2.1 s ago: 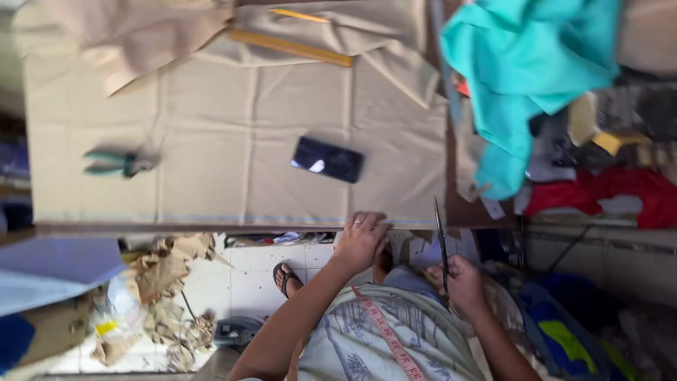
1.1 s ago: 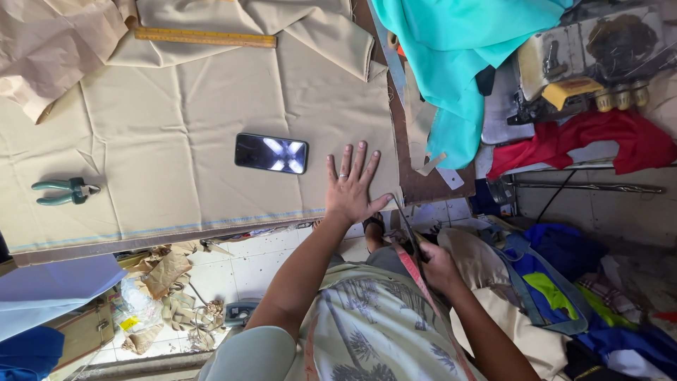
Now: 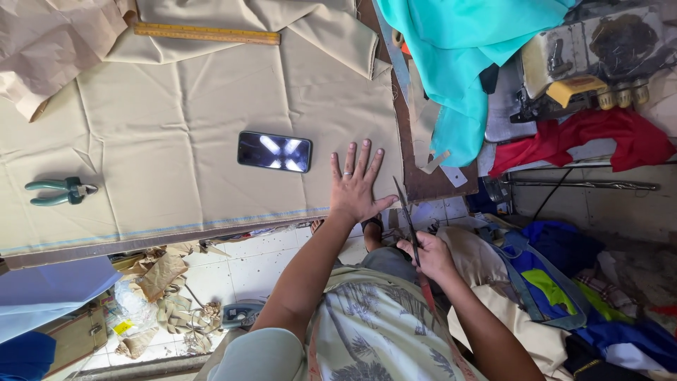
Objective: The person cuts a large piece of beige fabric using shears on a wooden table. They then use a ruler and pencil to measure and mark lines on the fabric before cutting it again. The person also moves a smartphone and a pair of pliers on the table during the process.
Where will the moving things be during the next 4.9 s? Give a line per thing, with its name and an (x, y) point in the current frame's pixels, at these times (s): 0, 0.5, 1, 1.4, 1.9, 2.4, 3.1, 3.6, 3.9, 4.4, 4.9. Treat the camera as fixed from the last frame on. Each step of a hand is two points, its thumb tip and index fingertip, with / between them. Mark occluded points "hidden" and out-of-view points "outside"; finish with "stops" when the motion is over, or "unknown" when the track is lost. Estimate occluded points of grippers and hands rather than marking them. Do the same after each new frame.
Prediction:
dark metal tailor's shears: (408, 220) (403, 207) (399, 195) (398, 191) (394, 181) (389, 168) (384, 157) (380, 148) (377, 136) (370, 123) (372, 119)
left hand: (397, 199)/(382, 150) (395, 197)/(380, 149) (395, 199)/(376, 147) (395, 200)/(374, 148) (393, 200)/(374, 147) (382, 195)/(373, 148) (367, 174)/(370, 145) (363, 122)/(362, 81) (363, 123)/(362, 55) (362, 124)/(358, 53) (362, 120)/(355, 56)
right hand: (394, 241)/(409, 255) (392, 228)/(406, 243) (386, 215)/(401, 231) (386, 211)/(399, 229) (384, 202)/(392, 215) (379, 188)/(386, 203) (373, 177)/(381, 193) (368, 165)/(378, 183) (362, 149)/(372, 171) (358, 134)/(367, 159) (365, 128)/(373, 155)

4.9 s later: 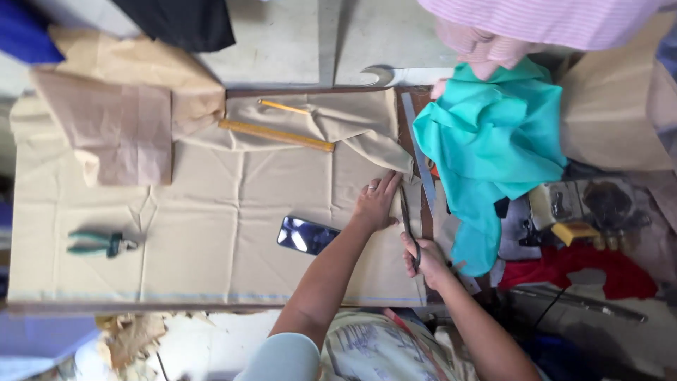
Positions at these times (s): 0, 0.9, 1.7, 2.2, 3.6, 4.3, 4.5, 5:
dark metal tailor's shears: (407, 225) (440, 188) (434, 186) (423, 185) (388, 185) (377, 188) (376, 189) (368, 198)
left hand: (397, 224)/(398, 173) (415, 215)/(400, 194) (418, 214)/(401, 192) (419, 214)/(401, 191) (419, 214)/(401, 194) (423, 215)/(402, 199) (422, 222)/(404, 203) (314, 310)/(315, 300)
right hand: (401, 232)/(404, 256) (452, 204)/(469, 197) (453, 203)/(469, 193) (441, 202)/(459, 192) (397, 202)/(418, 195) (389, 205)/(405, 201) (386, 209)/(404, 204) (379, 211)/(392, 207)

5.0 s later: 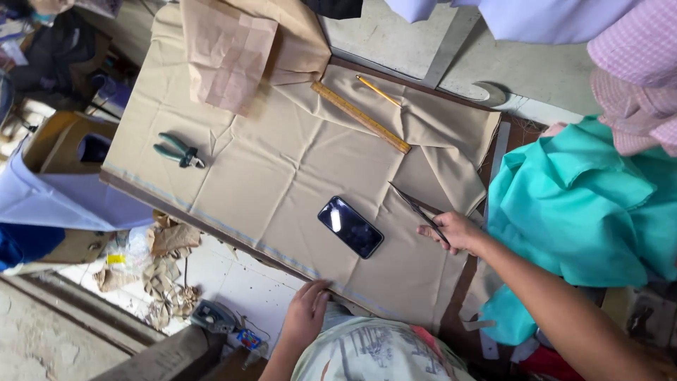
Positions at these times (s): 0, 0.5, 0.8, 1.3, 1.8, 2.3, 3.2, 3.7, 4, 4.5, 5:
dark metal tailor's shears: (421, 214) (405, 213) (398, 215) (399, 215) (395, 209) (392, 213) (374, 206) (371, 197) (375, 198) (374, 199) (382, 198)
left hand: (325, 293)/(329, 284) (264, 330)/(262, 330) (239, 290)/(241, 295) (169, 213)/(177, 222) (173, 212)/(180, 222) (172, 211)/(182, 218) (171, 210)/(182, 218) (171, 210)/(181, 219) (172, 211)/(184, 219) (170, 210)/(178, 220) (231, 198)/(222, 197)
right hand: (426, 232)/(441, 234) (395, 228)/(417, 242) (386, 229)/(407, 245) (391, 224)/(402, 244) (384, 227)/(404, 241) (379, 230)/(382, 241) (358, 214)/(360, 232) (354, 205)/(358, 227) (357, 209)/(357, 224) (360, 203)/(362, 225) (370, 204)/(373, 225)

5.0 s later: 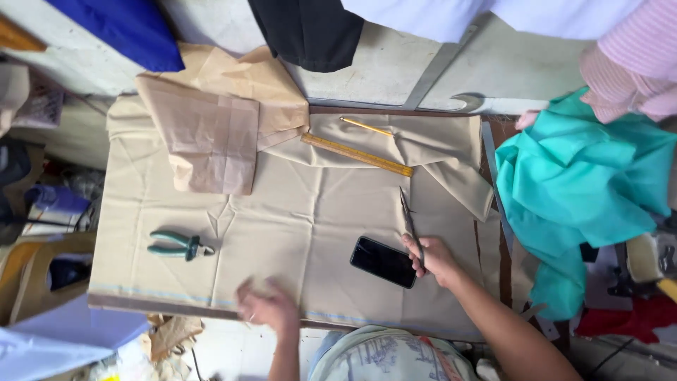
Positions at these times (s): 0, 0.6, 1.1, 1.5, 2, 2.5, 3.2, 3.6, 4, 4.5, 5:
dark metal tailor's shears: (411, 226) (438, 200) (430, 187) (428, 186) (419, 188) (411, 190) (387, 193) (384, 195) (367, 196) (352, 199) (337, 201)
left hand: (264, 279)/(252, 281) (432, 222)/(401, 203) (438, 219)/(402, 203) (438, 220)/(402, 203) (439, 219)/(402, 202) (439, 220)/(402, 202) (439, 220)/(402, 203) (437, 219)/(403, 204) (435, 217)/(400, 201) (433, 221)/(400, 202) (428, 221)/(400, 200)
right hand: (403, 236)/(411, 255) (448, 216)/(461, 217) (447, 201)/(462, 192) (446, 201)/(460, 189) (433, 204)/(451, 192) (424, 205)/(442, 193) (399, 207)/(417, 200) (400, 207)/(413, 202) (381, 209)/(396, 201) (373, 209)/(382, 198) (362, 207)/(364, 204)

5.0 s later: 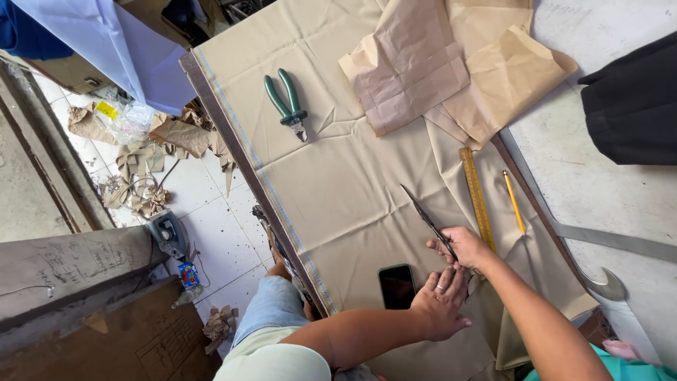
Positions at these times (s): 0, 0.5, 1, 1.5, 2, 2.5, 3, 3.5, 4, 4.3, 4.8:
dark metal tailor's shears: (428, 222) (417, 212) (407, 199) (403, 184) (401, 185) (390, 171) (382, 157) (374, 147) (374, 144) (372, 138) (362, 126)
pinkish-brown paper pattern piece: (405, 72) (405, 72) (405, 72) (413, 54) (409, 63) stops
left hand: (471, 322)/(468, 279) (465, 324)/(465, 286) (419, 304)/(422, 303) (386, 81)/(361, 77) (372, 77)/(357, 88) (323, 105)/(312, 87) (320, 97)/(295, 63) (316, 79)/(295, 45) (317, 78)/(294, 39) stops
right hand: (439, 249)/(445, 251) (435, 241)/(426, 241) (423, 230)/(421, 227) (394, 197)/(410, 212) (395, 201)/(411, 214) (383, 189)/(398, 200) (372, 175)/(388, 186) (366, 161)/(380, 176) (368, 159)/(380, 173) (365, 153)/(379, 167) (355, 143)/(370, 154)

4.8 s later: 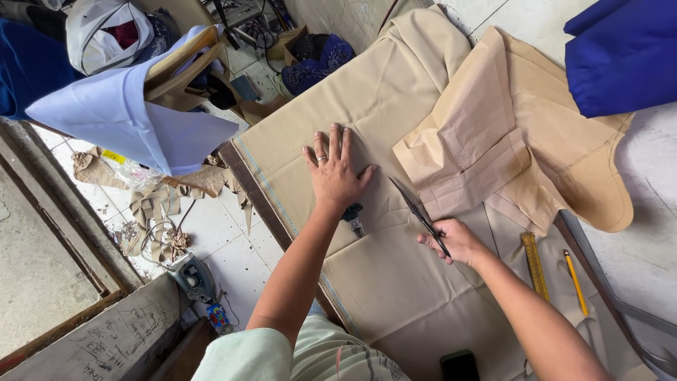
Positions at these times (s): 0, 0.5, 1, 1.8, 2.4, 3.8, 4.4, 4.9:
dark metal tailor's shears: (421, 217) (410, 205) (401, 194) (379, 168) (379, 169) (366, 157) (392, 239) outside
left hand: (373, 171)/(346, 130) (372, 171)/(344, 129) (372, 172)/(344, 129) (370, 173)/(341, 130) (371, 173)/(342, 129) (364, 178)/(342, 130) (372, 168)/(341, 129) (317, 337)/(329, 321)
right hand: (416, 238)/(431, 248) (403, 224)/(420, 234) (390, 211)/(408, 221) (370, 183)/(387, 197) (370, 183)/(386, 196) (359, 173)/(369, 187) (377, 247)/(382, 253) outside

